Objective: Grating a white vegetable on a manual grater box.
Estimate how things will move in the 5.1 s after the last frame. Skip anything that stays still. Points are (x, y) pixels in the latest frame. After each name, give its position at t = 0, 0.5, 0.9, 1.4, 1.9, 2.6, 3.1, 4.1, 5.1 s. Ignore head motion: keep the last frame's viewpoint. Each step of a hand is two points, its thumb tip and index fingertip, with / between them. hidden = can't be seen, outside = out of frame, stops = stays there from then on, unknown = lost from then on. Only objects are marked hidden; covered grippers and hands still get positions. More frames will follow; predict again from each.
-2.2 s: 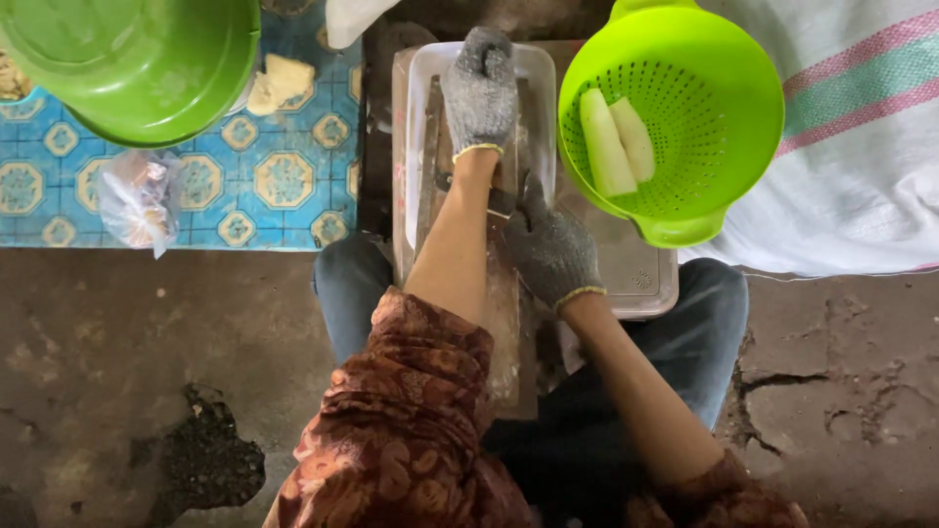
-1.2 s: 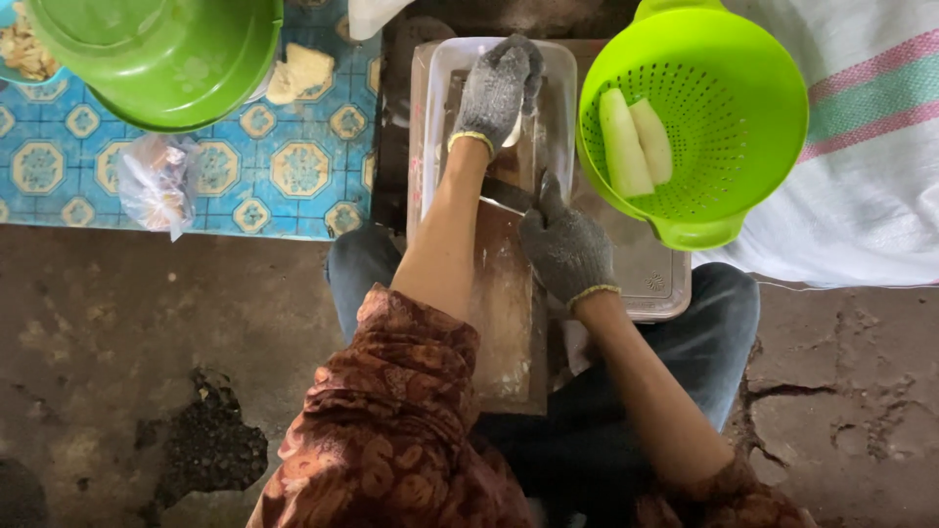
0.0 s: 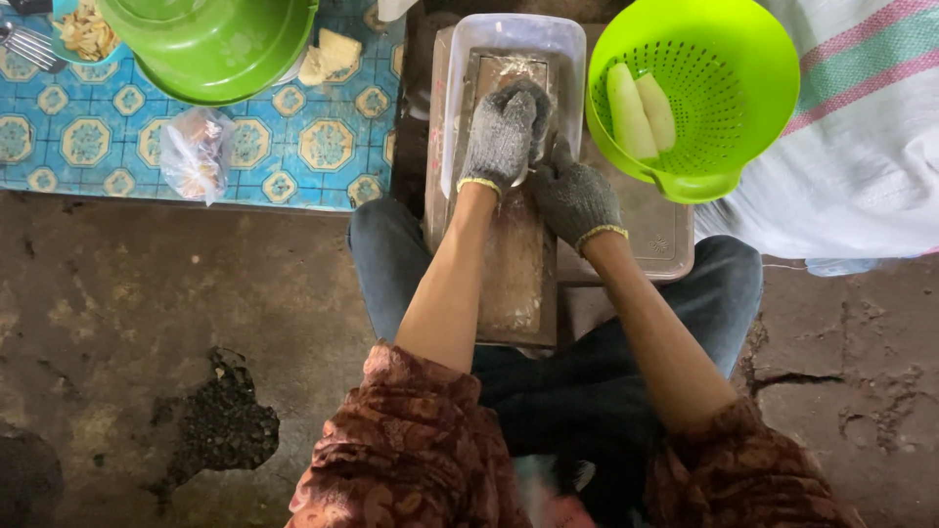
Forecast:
peeled white vegetable piece: (519, 176) hidden hidden hidden hidden hidden hidden (524, 59) hidden
left hand: (526, 98)/(547, 115) (527, 106)/(541, 116) (531, 100)/(541, 108) (530, 82)/(544, 93) (530, 53)/(540, 60) (516, 9)/(531, 13) outside outside (531, 64)/(545, 69)
right hand: (540, 172)/(558, 147) (542, 173)/(562, 148) (545, 169)/(561, 143) (537, 161)/(553, 148) (544, 149)/(560, 116) (527, 142)/(546, 112) (543, 149)/(557, 114) (544, 142)/(557, 115) (549, 162)/(558, 136)

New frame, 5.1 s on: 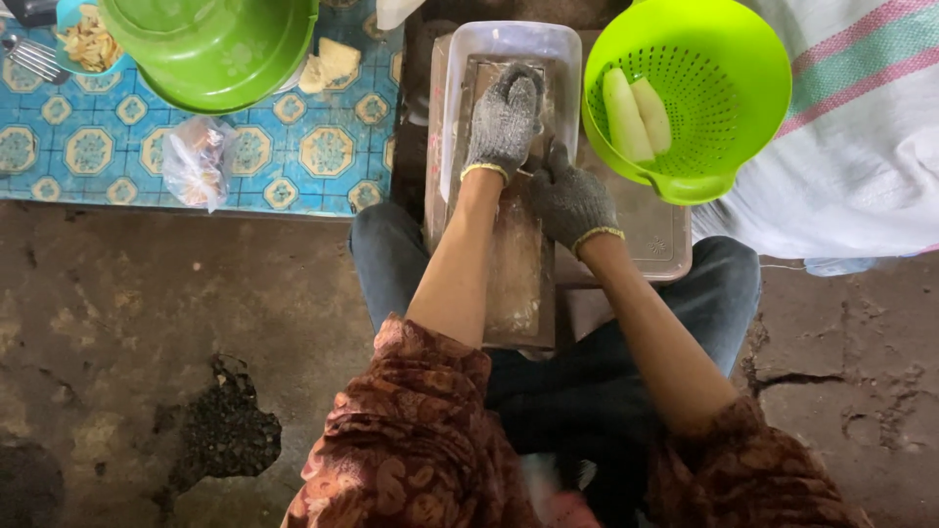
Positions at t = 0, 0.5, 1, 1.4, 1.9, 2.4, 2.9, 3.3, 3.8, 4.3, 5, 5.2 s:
peeled white vegetable piece: hidden hidden (518, 197) (520, 178) (516, 179) (521, 186) (519, 170) (518, 192) hidden hidden hidden hidden
left hand: (524, 84)/(538, 88) (521, 129)/(538, 133) (547, 136)/(561, 128) (523, 136)/(540, 117) (551, 150)/(541, 130) (541, 130)/(531, 69) (530, 102)/(521, 64) (560, 136)/(558, 138) (538, 107)/(543, 141) (518, 84)/(532, 122) (516, 14)/(527, 55) outside/(523, 16)
right hand: (544, 176)/(552, 151) (541, 185)/(555, 178) (543, 186)/(557, 163) (545, 189)/(559, 155) (543, 186)/(560, 164) (546, 179)/(553, 163) (540, 191)/(548, 191) (542, 186)/(550, 173) (544, 189)/(557, 167) (541, 192)/(545, 170) (535, 144)/(551, 133) (536, 144)/(546, 121)

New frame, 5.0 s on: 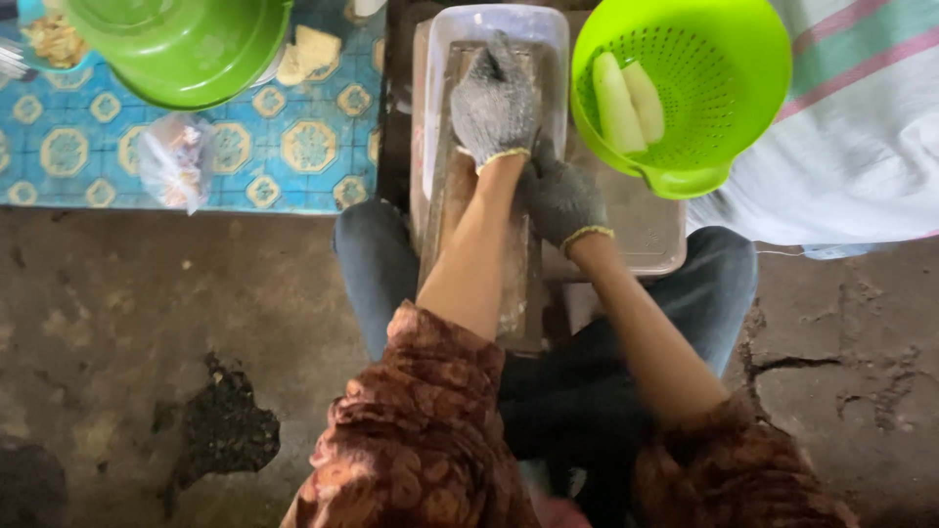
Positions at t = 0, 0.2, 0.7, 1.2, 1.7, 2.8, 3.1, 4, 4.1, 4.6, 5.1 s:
peeled white vegetable piece: hidden hidden hidden (504, 75) (506, 120) hidden hidden hidden hidden hidden hidden
left hand: (500, 43)/(515, 79) outside/(509, 37) outside (516, 9)/outside (525, 40)/(535, 51) (523, 131)/(538, 138) (524, 147)/(538, 154) (521, 138)/(533, 151) (517, 138)/(530, 149) (519, 123)/(529, 129) (519, 104)/(529, 114)
right hand: (526, 170)/(542, 155) (526, 171)/(537, 144) (528, 176)/(541, 140) (532, 179)/(545, 143) (535, 178)/(549, 146) (527, 193)/(540, 182) (525, 202)/(537, 190) (527, 194)/(540, 194) (528, 214)/(530, 204) (534, 194)/(550, 159) (536, 183)/(550, 151)

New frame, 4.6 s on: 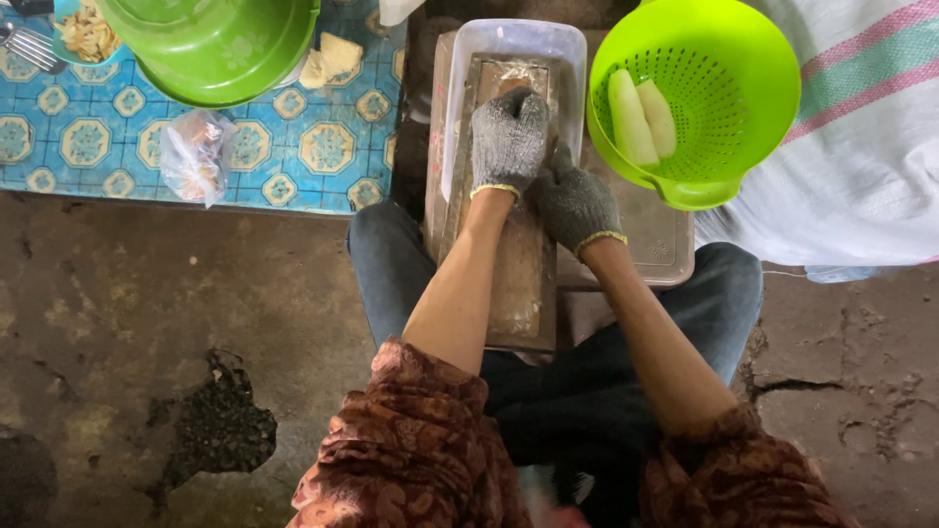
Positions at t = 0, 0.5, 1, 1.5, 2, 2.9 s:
left hand: (533, 104)/(542, 111) (534, 85)/(543, 96) (535, 74)/(544, 85) (537, 64)/(543, 70) (523, 16)/(536, 15) outside
right hand: (543, 177)/(561, 144) (546, 166)/(561, 137) (542, 158)/(557, 131) (542, 154)/(556, 128) (542, 146)/(552, 117) (545, 143)/(560, 113)

